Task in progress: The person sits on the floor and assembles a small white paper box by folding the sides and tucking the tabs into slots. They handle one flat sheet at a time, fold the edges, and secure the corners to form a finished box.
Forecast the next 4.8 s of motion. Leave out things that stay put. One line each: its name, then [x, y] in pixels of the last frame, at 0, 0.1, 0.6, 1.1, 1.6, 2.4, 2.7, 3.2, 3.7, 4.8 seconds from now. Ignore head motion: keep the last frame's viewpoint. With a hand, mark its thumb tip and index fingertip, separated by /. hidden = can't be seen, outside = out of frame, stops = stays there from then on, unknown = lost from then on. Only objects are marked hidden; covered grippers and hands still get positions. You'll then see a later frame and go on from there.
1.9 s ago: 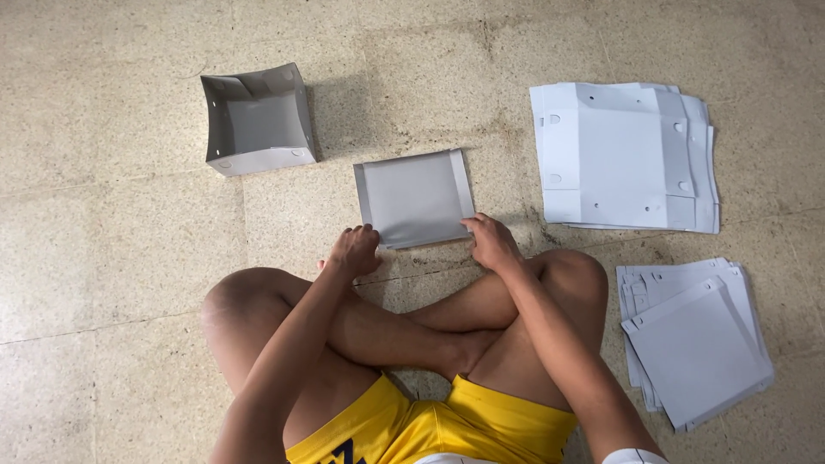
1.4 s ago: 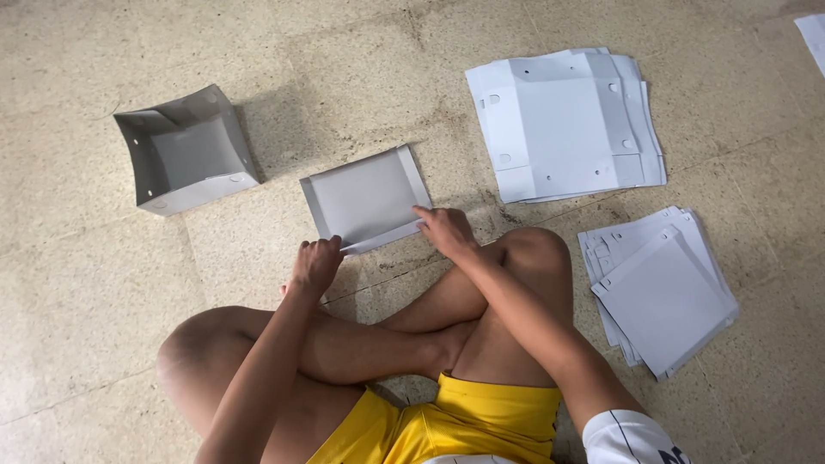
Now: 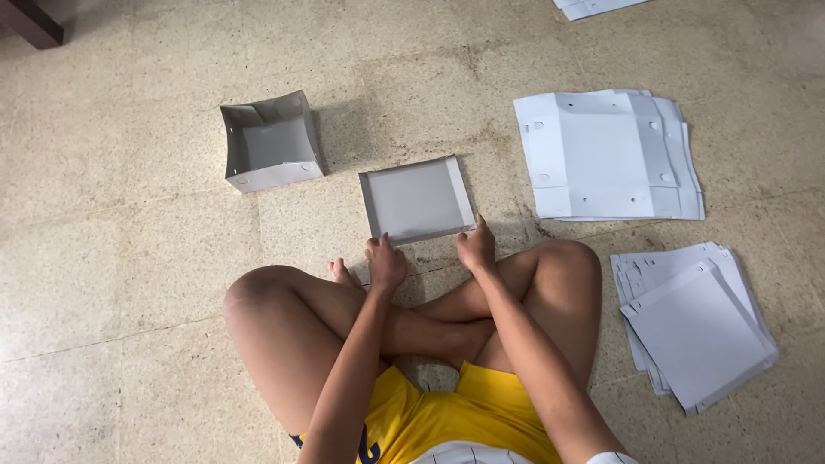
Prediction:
shallow white paper box lid: [416, 200] [415, 199] [411, 191] [413, 196] [418, 185] [419, 185] [424, 188] [405, 196] stops
left hand: [398, 254]/[387, 236] [390, 253]/[383, 235] [381, 235]/[388, 229] [383, 243]/[380, 228] [387, 222]/[378, 214] [421, 250]/[421, 249] [438, 240]/[436, 244] [439, 244]/[438, 242] [430, 253]/[430, 248] [433, 240]/[434, 236]
right hand: [464, 232]/[479, 213] [464, 230]/[478, 211] [465, 224]/[463, 214] [458, 224]/[463, 212] [471, 203]/[473, 192] [447, 213]/[468, 206] [447, 233]/[449, 229] [441, 231]/[437, 228] [434, 237]/[434, 228] [434, 231]/[437, 226]

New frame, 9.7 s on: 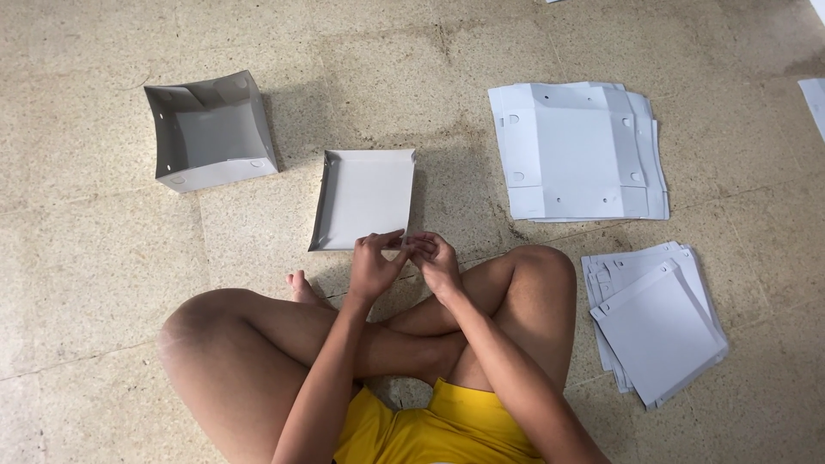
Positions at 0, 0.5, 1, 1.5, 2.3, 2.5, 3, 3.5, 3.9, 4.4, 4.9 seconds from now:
shallow white paper box lid: [365, 200] [388, 182] [399, 196] [403, 192] [370, 198] [373, 207] [391, 202] [377, 210] stops
left hand: [408, 245]/[404, 233] [386, 235]/[396, 222] [360, 227]/[372, 209] [364, 221]/[355, 212] [413, 232]/[418, 225] [416, 245]/[426, 239] [433, 251]/[434, 251] [430, 240]/[433, 244] stops
right hand: [407, 252]/[413, 234] [419, 237]/[428, 219] [460, 213]/[460, 200] [456, 213]/[454, 201] [426, 226]/[419, 207] [428, 248]/[418, 229] [423, 266]/[422, 233] [426, 251]/[438, 240] [435, 252]/[437, 248] [431, 250]/[438, 242] [442, 245]/[439, 242]

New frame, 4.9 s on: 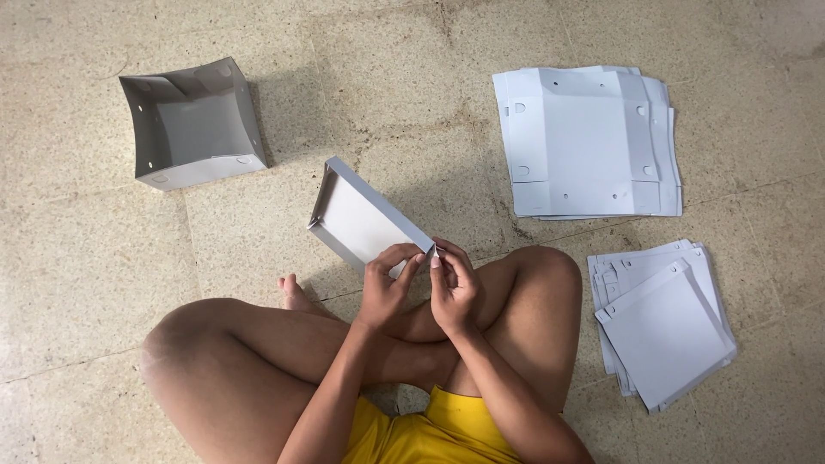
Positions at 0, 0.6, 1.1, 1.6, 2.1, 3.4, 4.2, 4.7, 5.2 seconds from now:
shallow white paper box lid: [366, 222] [368, 223] [365, 224] [359, 231] [358, 230] [385, 210] [394, 246] [401, 204] [398, 207]
left hand: [422, 255]/[427, 253] [423, 258]/[427, 258] [413, 253]/[421, 256] [416, 255]/[417, 256] [411, 256]/[414, 260] [414, 260]/[418, 264] [393, 308]/[402, 308] [359, 246]/[360, 232] [353, 258]/[348, 232]
right hand: [435, 257]/[432, 254] [434, 260]/[435, 261] [429, 261]/[428, 263] [420, 265]/[421, 262] [418, 271]/[422, 239] [415, 270]/[427, 244] [468, 228]/[476, 213] [457, 235]/[465, 230] [425, 249]/[446, 236]

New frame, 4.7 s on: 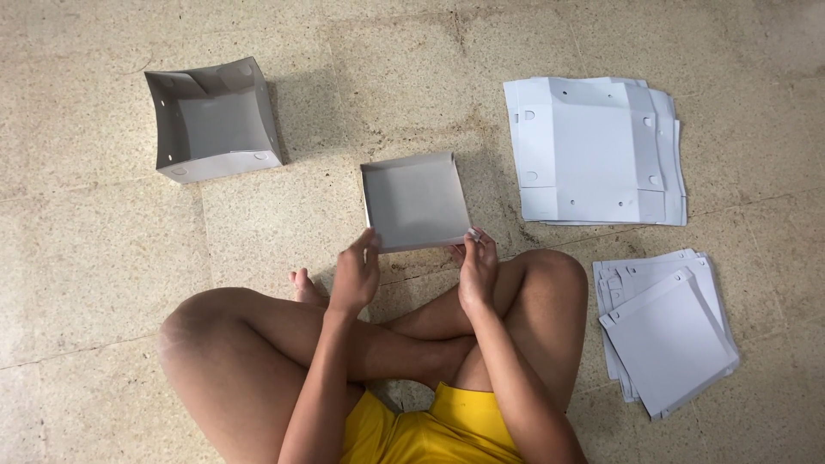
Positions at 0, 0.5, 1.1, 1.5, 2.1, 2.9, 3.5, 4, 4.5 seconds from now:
shallow white paper box lid: [415, 202] [411, 206] [402, 208] [396, 202] [392, 201] [392, 202] [387, 202] [380, 200] [377, 200]
left hand: [375, 240]/[375, 228] [366, 254]/[362, 229] [436, 258]/[432, 248] [431, 255]/[430, 249] [426, 250]/[427, 249] [426, 252]/[429, 252] [424, 251]/[428, 252] [418, 248]/[422, 248] [414, 250]/[419, 240]
right hand: [469, 235]/[476, 230] [437, 247]/[457, 236] [436, 242]/[436, 251] [432, 240]/[433, 236] [435, 244]/[436, 249] [431, 250]/[425, 251] [430, 254]/[428, 255] [425, 257]/[424, 250] [421, 261]/[425, 252]

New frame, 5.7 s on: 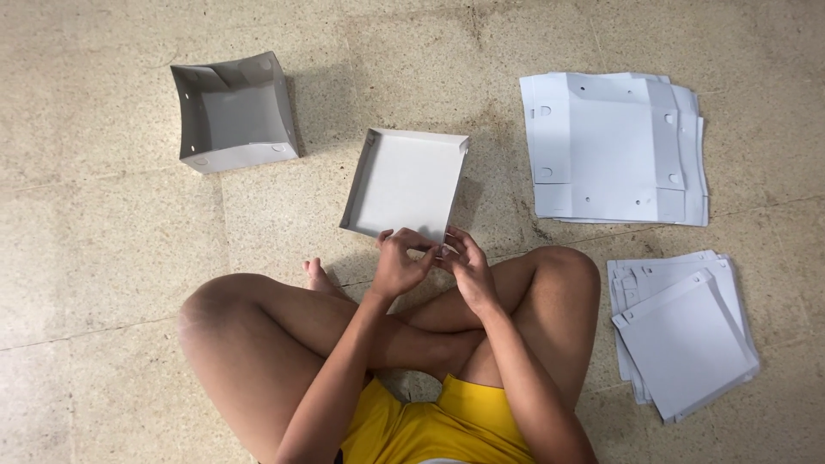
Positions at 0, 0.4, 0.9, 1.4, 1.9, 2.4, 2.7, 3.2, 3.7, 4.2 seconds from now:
shallow white paper box lid: [406, 186] [381, 183] [355, 162] [386, 171] [410, 178] [405, 173] [395, 174] [362, 191] stops
left hand: [434, 247]/[437, 243] [387, 239]/[387, 242] [318, 200]/[321, 197] [352, 212]/[352, 209] [370, 217]/[363, 195] [369, 227]/[360, 208] [411, 233]/[404, 207] [414, 248]/[415, 241] stops
right hand: [443, 251]/[446, 226] [418, 263]/[421, 237] [433, 258]/[436, 239] [441, 225]/[458, 197] [455, 210]/[464, 190] [446, 213]/[449, 195] [430, 226]/[429, 211] [412, 253]/[420, 223] [419, 248]/[432, 221] [416, 246]/[426, 236]

